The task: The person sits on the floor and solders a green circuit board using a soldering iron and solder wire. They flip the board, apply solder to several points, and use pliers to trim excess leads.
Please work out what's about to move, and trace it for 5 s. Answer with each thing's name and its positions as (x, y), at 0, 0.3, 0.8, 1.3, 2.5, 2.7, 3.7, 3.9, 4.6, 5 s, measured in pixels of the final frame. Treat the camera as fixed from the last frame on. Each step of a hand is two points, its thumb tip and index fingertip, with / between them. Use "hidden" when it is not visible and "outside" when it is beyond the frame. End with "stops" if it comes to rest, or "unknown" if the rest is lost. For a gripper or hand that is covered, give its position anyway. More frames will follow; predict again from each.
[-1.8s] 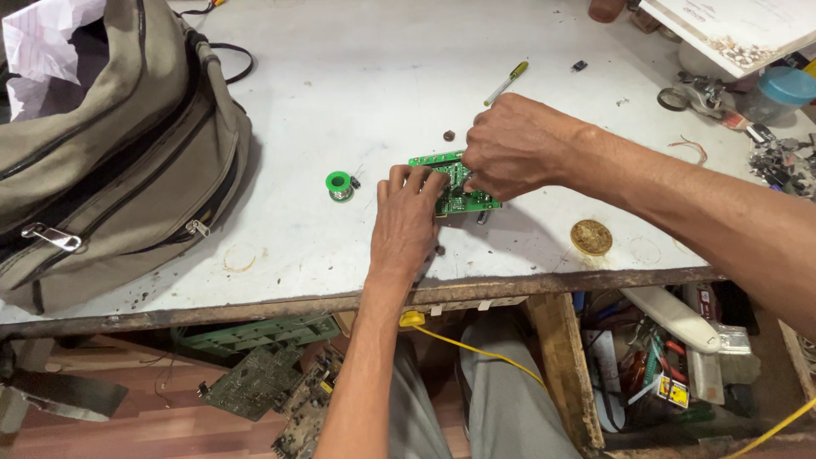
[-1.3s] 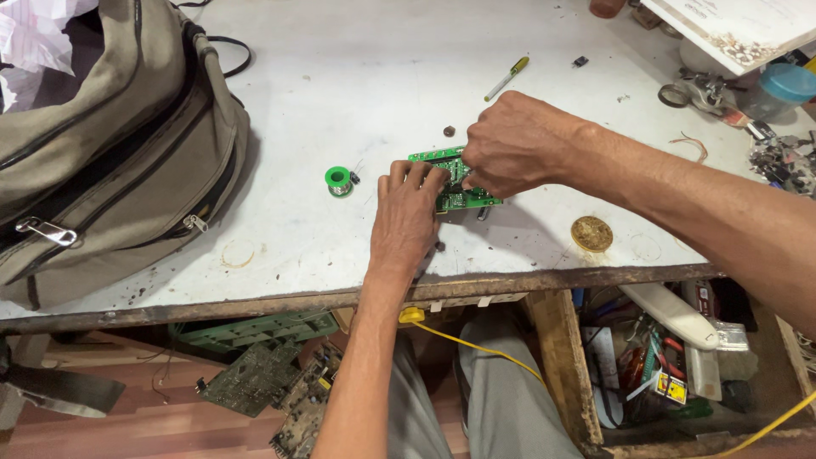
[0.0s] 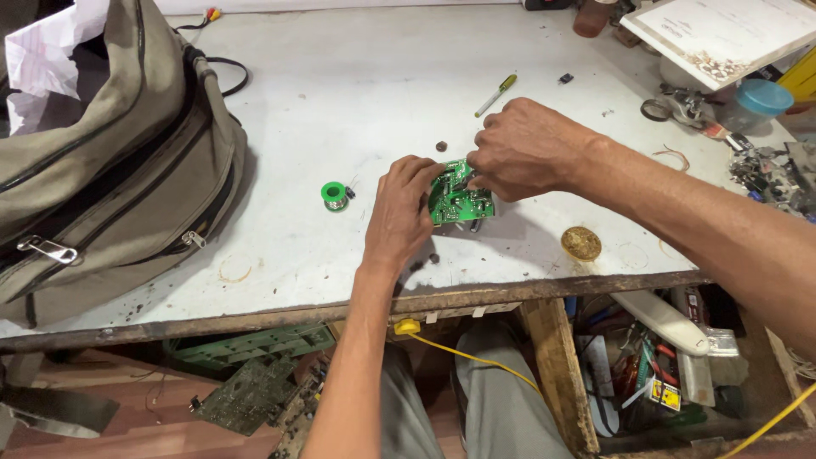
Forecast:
black cutting pliers: (468, 185) (468, 183) (474, 176) (473, 195) (482, 195) (481, 194) (531, 147) (552, 151) (538, 163) (551, 168)
left hand: (423, 196)/(441, 167) (439, 192)/(444, 172) (475, 238)/(434, 184) (441, 201)/(440, 194) (449, 204)/(447, 198) (451, 202)/(448, 195) (420, 184)/(419, 182) (363, 217)/(363, 210) (345, 229)/(346, 207) (348, 230)/(350, 205)
right hand: (472, 187)/(518, 164) (474, 181)/(518, 164) (480, 180)/(517, 159) (481, 194)/(522, 172) (488, 205)/(528, 182) (499, 192)/(530, 185) (523, 161)/(554, 152) (544, 162)/(566, 155) (528, 167)/(542, 153) (490, 165)/(484, 153)

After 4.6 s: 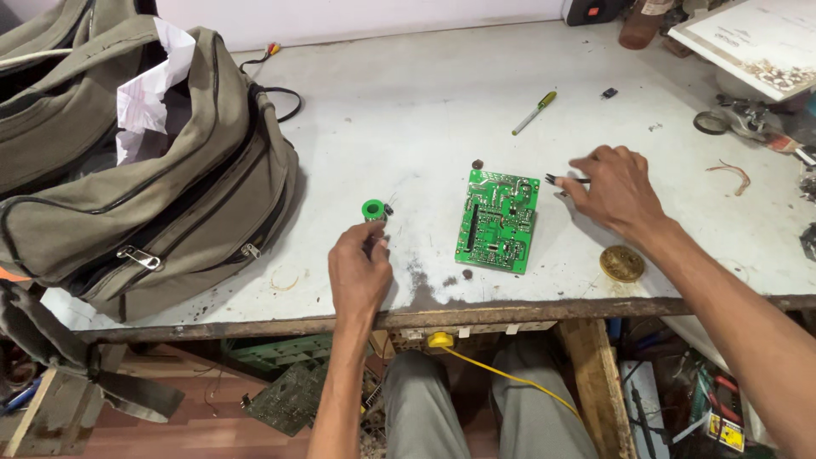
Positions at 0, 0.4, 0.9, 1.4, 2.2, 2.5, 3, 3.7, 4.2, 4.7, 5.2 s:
green and yellow circuit board: (497, 222) (498, 215) (514, 195) (514, 195) (514, 195) (514, 195) (514, 195) (514, 195) (514, 195) (508, 185) (482, 133)
left hand: (380, 245)/(381, 224) (382, 246)/(385, 222) (344, 259)/(355, 242) (373, 318)/(379, 297) (402, 286)/(390, 247) (403, 291)/(392, 252) (400, 291)/(390, 253) (401, 293)/(391, 254) (420, 274)/(408, 245) (481, 170)/(479, 159) (457, 127)/(448, 103)
right hand: (560, 185)/(574, 171) (520, 184)/(515, 172) (418, 255)/(404, 230) (478, 274)/(471, 238) (475, 299)/(466, 258) (525, 294)/(533, 246) (657, 241)/(639, 221) (737, 253)/(749, 202) (690, 233)/(692, 211) (542, 173)/(549, 149) (515, 121)/(524, 99)

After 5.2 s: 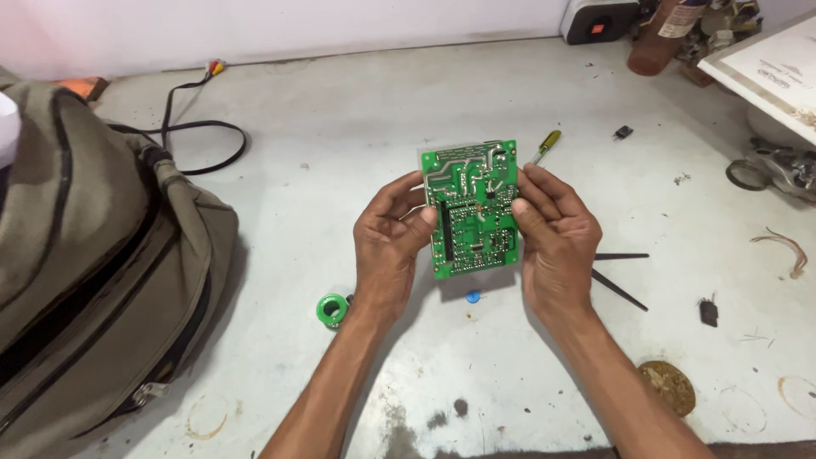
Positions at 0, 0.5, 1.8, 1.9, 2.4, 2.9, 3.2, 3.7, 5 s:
green and yellow circuit board: (472, 209) (476, 216) (473, 218) (472, 217) (471, 217) (469, 218) (467, 217) (478, 218) (481, 223)
left hand: (436, 213)/(425, 174) (437, 220)/(428, 180) (435, 221)/(426, 181) (435, 220)/(425, 180) (435, 220)/(425, 179) (434, 219)/(424, 181) (435, 219)/(423, 181) (482, 279)/(496, 269) (466, 257)/(476, 247)
right hand: (517, 202)/(529, 168) (523, 207)/(531, 173) (523, 212)/(530, 176) (522, 212)/(529, 176) (521, 211)/(528, 175) (519, 213)/(527, 177) (518, 211)/(523, 176) (601, 198)/(520, 178) (554, 208)/(521, 176)

